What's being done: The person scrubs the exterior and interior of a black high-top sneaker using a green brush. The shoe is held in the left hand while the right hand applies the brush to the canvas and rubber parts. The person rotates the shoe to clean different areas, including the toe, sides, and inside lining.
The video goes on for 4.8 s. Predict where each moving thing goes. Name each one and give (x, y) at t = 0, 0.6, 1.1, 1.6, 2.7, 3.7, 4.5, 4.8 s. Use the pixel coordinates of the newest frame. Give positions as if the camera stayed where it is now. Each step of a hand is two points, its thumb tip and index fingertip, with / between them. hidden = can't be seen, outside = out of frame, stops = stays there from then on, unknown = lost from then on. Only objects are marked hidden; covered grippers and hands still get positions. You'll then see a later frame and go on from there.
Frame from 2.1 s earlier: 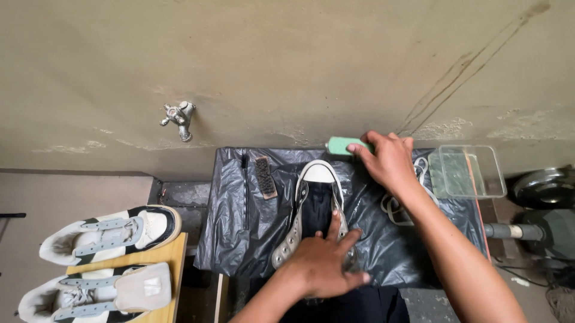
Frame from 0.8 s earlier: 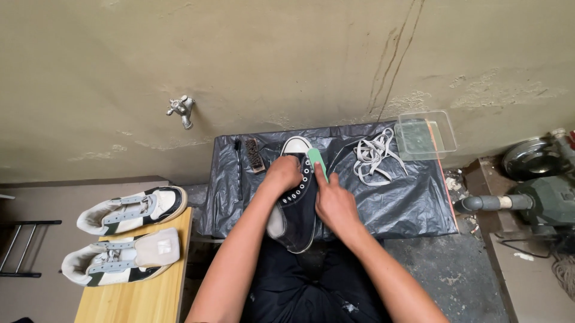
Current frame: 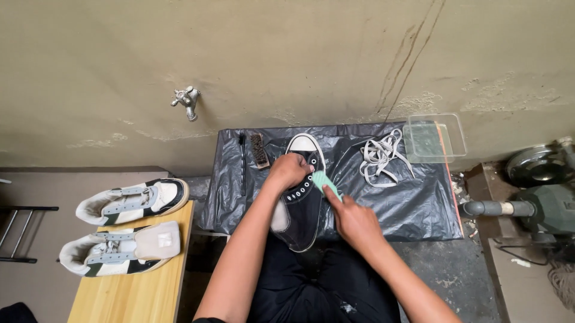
green scrub brush: (324, 185) (334, 156) (318, 231) (317, 188) (309, 200) (320, 169) (310, 181) (306, 218)
left hand: (312, 168)/(305, 173) (310, 167)/(308, 175) (309, 168)/(309, 174) (304, 172)/(306, 173) (307, 160)/(308, 166) (284, 125)/(306, 155) (292, 129)/(308, 157) (289, 131)/(309, 158)
right hand: (339, 208)/(326, 185) (341, 179)/(333, 158) (332, 251)/(318, 231) (326, 214)/(315, 192) (325, 213)/(310, 198) (328, 191)/(320, 169) (323, 204)/(310, 185) (323, 238)/(307, 222)

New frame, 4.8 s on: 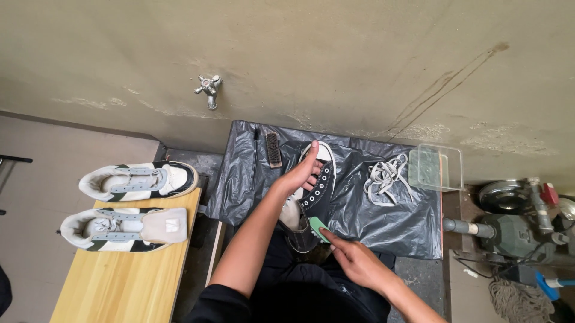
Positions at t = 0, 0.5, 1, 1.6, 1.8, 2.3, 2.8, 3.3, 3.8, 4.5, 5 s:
green scrub brush: (321, 231) (324, 202) (341, 173) (330, 236) (347, 175) (332, 235) (372, 211) (388, 165) (385, 168) (373, 215) (381, 180)
bunch of white shoelaces: (387, 180) (387, 180) (387, 180) (387, 180) (387, 180) (387, 180) (387, 180) (387, 180) (377, 191) (354, 254) (329, 270)
left hand: (312, 142)/(322, 167) (312, 143)/(321, 166) (315, 144)/(324, 166) (314, 142)/(325, 165) (314, 143)/(321, 165) (316, 143)/(327, 166) (289, 175)/(276, 181) (307, 204)/(300, 206) (323, 224)/(302, 205) (349, 215)/(361, 206) (334, 243)/(345, 235)
right hand: (335, 252)/(321, 234) (332, 228)/(322, 206) (348, 189)/(342, 169) (341, 252)/(329, 230) (352, 193)/(345, 172) (337, 258)/(331, 231) (369, 225)/(375, 226) (377, 178)/(396, 164) (386, 182)/(388, 179) (353, 226)/(352, 230) (368, 192)/(379, 181)

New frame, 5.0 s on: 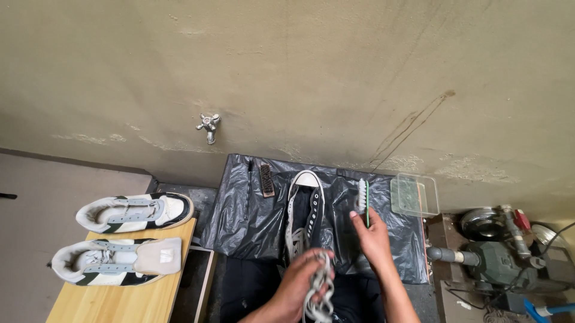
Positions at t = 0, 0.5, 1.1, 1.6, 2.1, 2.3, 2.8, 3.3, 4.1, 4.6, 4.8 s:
green scrub brush: (364, 203) (372, 212) (370, 224) stops
bunch of white shoelaces: (320, 289) (278, 258) (240, 230) (276, 210) (278, 207) (277, 204) (303, 182) (301, 189) (299, 202) stops
left hand: (323, 262)/(334, 254) (299, 307)/(312, 307) (253, 217)/(253, 238) (293, 204)/(287, 217) (290, 212)/(284, 215) (289, 211)/(283, 213) (314, 188)/(307, 184) (319, 204)/(309, 191) (291, 236)/(281, 214) (295, 248)/(299, 222) (299, 247)/(307, 225)
right hand: (353, 215)/(363, 205) (367, 226)/(382, 213) (346, 229)/(348, 220) (302, 217)/(316, 203) (301, 221)/(313, 194) (325, 221)/(329, 202) (329, 221)/(330, 202) (330, 221)/(330, 201) (337, 234)/(330, 231) (330, 236)/(322, 231) (330, 235)/(318, 229)

